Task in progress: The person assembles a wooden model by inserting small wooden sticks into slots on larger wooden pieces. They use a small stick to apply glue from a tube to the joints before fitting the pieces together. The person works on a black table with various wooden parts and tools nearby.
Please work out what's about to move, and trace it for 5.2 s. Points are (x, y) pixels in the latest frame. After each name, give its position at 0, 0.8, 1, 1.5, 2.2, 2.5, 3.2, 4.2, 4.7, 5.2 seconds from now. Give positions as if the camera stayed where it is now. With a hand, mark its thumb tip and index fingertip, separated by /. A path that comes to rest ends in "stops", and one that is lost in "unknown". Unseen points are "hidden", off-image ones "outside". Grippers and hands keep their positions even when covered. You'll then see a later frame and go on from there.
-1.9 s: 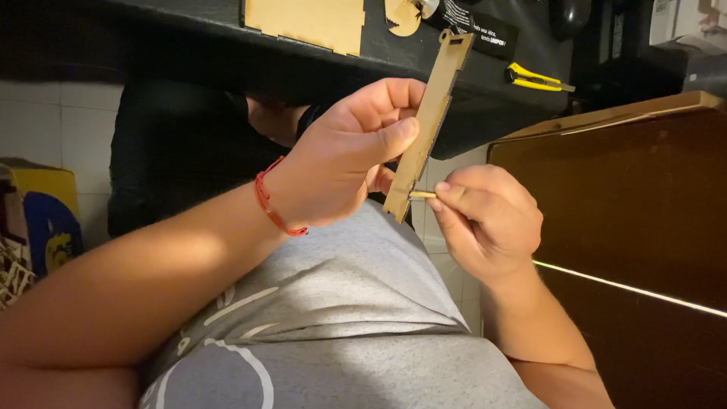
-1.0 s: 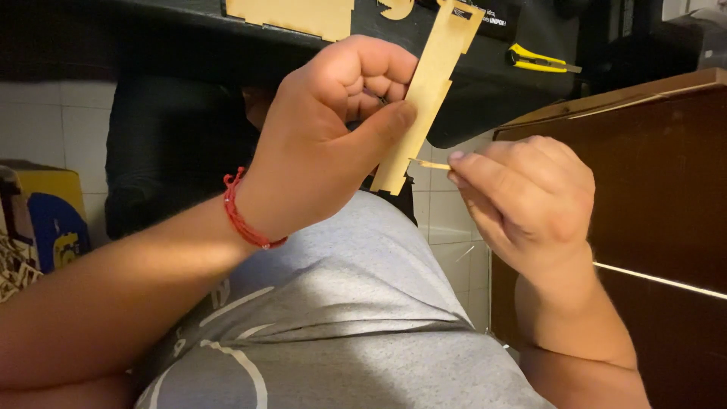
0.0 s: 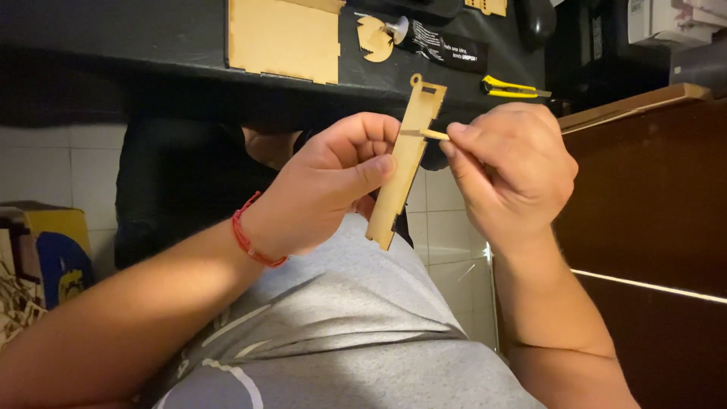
long notched wooden panel with loop: (406, 162) (408, 175) (417, 168) (416, 184) (405, 180) (400, 176) (381, 170) (129, 53) stops
thin wooden glue applicator stick: (443, 136) (435, 147) (479, 138) (451, 163) (443, 152) (443, 138) (441, 139) (399, 187) (361, 177) (357, 175)
left hand: (395, 161)/(412, 146) (394, 172)/(414, 156) (399, 170)/(417, 150) (404, 178)/(418, 169) (400, 174)/(417, 165) (395, 173)/(410, 164) (375, 166)/(386, 146) (122, 38)/(149, 52) (194, 64)/(203, 58) (329, 170)/(324, 172)
right hand: (445, 135)/(455, 137) (442, 146)/(444, 148) (478, 134)/(492, 146) (461, 165)/(449, 161) (453, 158)/(439, 161) (446, 138)/(445, 135) (438, 139)/(445, 140) (394, 187)/(399, 183) (362, 179)/(367, 183) (356, 179)/(362, 178)

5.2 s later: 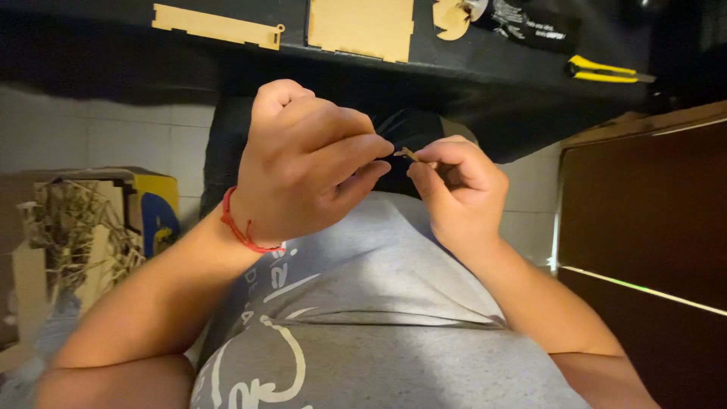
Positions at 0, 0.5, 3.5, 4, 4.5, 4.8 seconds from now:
thin wooden glue applicator stick: (416, 158) (412, 159) hidden hidden (489, 66) (459, 49)
left hand: (388, 148)/(383, 149) (383, 142)/(375, 154) (180, 107)/(179, 103) (190, 165)/(182, 183) (261, 124)/(266, 131) (211, 101)/(222, 98)
right hand: (415, 163)/(420, 161) (411, 160)/(415, 161) (688, 292)/(673, 285) (535, 163)/(533, 158) (507, 84)/(496, 71) (479, 65)/(469, 55)

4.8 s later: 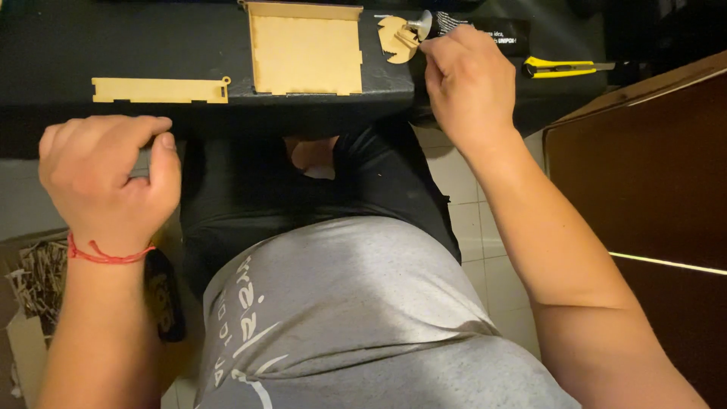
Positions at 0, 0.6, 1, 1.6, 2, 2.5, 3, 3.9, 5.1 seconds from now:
long notched wooden panel with loop: (160, 90) (160, 90) (160, 90) (178, 84) (187, 87) (256, 164) (273, 186) (345, 165) (375, 180)
thin wooden glue applicator stick: (415, 43) (421, 39) (420, 47) (433, 64) (436, 113) (393, 150) (393, 155) (440, 160) (425, 155)
left hand: (159, 137)/(170, 132) (172, 153)/(186, 153) (175, 148)/(186, 148) (176, 119)/(160, 63) (173, 85)/(170, 69) (250, 157)/(244, 175) (269, 177)/(278, 197) (340, 157)/(333, 177) (365, 177)/(381, 173)
right hand: (438, 57)/(426, 48) (439, 52)/(426, 43) (436, 55)/(426, 50) (443, 81)/(433, 72) (442, 120)/(435, 109) (407, 152)/(403, 147) (407, 154)/(402, 151) (446, 166)/(449, 161) (444, 157)/(435, 155)

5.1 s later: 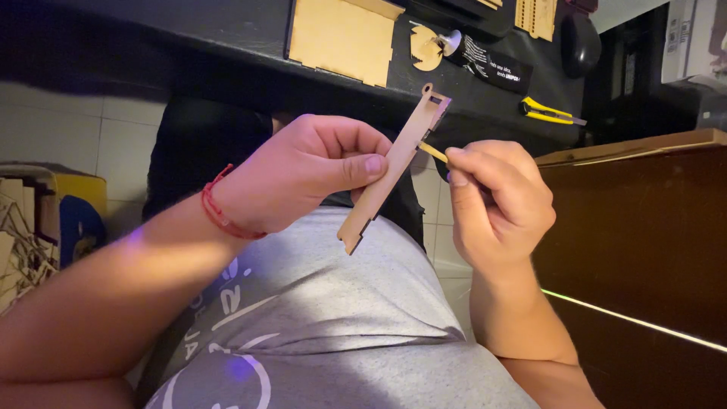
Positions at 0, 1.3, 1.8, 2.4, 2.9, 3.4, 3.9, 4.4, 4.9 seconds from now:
long notched wooden panel with loop: (394, 169) (393, 170) (389, 171) (392, 167) (385, 156) (362, 145) (338, 142) stops
thin wooden glue applicator stick: (442, 157) (478, 132) (464, 133) (471, 129) (416, 184) (472, 77) (439, 57) (431, 60) (444, 60)
left hand: (385, 165)/(395, 165) (381, 167)/(385, 170) (381, 168)/(380, 174) (383, 165)/(381, 172) (380, 154)/(374, 165) (354, 143)/(356, 145) (330, 142)/(333, 141) stops
right hand: (458, 162)/(451, 158) (495, 139)/(490, 138) (483, 132)/(477, 134) (488, 129)/(484, 132) (446, 178)/(432, 181) (487, 106)/(477, 91) (456, 76)/(445, 63) (448, 78)/(438, 65) (459, 77)/(447, 68)

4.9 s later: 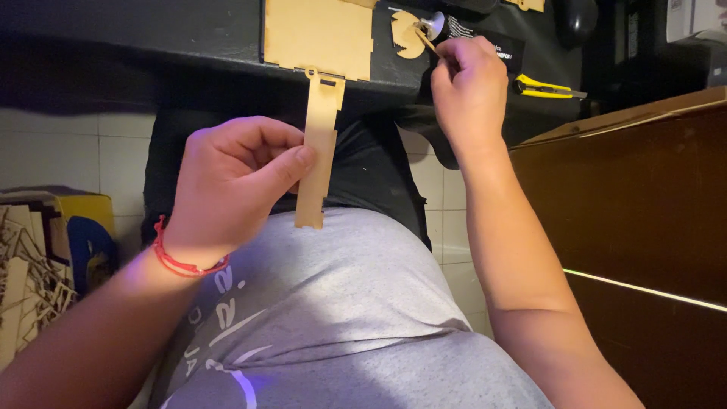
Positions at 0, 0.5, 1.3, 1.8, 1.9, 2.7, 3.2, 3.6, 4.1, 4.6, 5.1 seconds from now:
long notched wooden panel with loop: (319, 150) (317, 149) (353, 133) (364, 138) (363, 137) (367, 139) (368, 140) (370, 141) (371, 137) (374, 136) (375, 130)
thin wooden glue applicator stick: (432, 47) (433, 40) (432, 128) (423, 131) (421, 137) (414, 160) (424, 137) (437, 146) (417, 173) (417, 176) (422, 186)
left hand: (313, 152)/(315, 148) (308, 151)/(313, 147) (344, 131)/(346, 147) (354, 138)/(354, 151) (354, 137)/(352, 151) (358, 139)/(357, 153) (357, 144)/(358, 153) (357, 148)/(355, 154) (360, 140)/(357, 151) (365, 140)/(362, 150) (368, 132)/(361, 147)
right hand: (449, 63)/(436, 54) (449, 58)/(437, 50) (466, 127)/(451, 128) (456, 133)/(439, 132) (451, 136)/(437, 139) (452, 148)/(432, 159) (459, 132)/(441, 134) (467, 138)/(448, 144) (455, 165)/(424, 169) (431, 171)/(428, 164) (433, 179)/(429, 170)

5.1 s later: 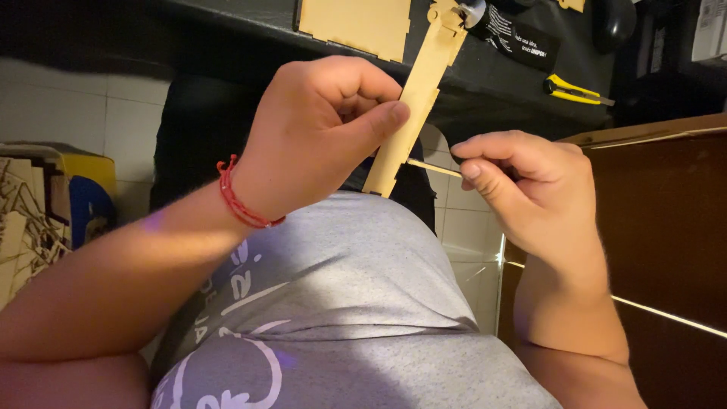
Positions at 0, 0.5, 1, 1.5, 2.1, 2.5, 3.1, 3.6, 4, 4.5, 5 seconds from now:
long notched wooden panel with loop: (413, 107) (408, 100) (407, 101) (407, 98) (414, 96) (412, 91) (408, 85) outside (334, 101) (351, 72) (355, 61)
thin wooden glue applicator stick: (449, 172) (468, 149) (438, 159) (415, 185) (426, 176) (415, 186) (435, 159) (482, 42) (478, 31) stops
left hand: (405, 107)/(396, 123) (399, 97)/(386, 115) (396, 99)/(388, 114) (394, 95)/(387, 111) (402, 90)/(390, 111) (400, 87)/(390, 106) (396, 82)/(385, 105) (249, 13)/(234, 9) (327, 106)/(320, 105) (349, 77)/(338, 88) (352, 71)/(340, 81)
right hand: (462, 165)/(458, 156) (481, 152)/(476, 143) (460, 156)/(452, 155) (442, 179)/(431, 181) (454, 167)/(440, 173) (438, 184)/(433, 189) (448, 156)/(442, 155) (485, 58)/(478, 46) (478, 53)/(480, 51) (391, 95)/(393, 92) (391, 73)/(390, 80)

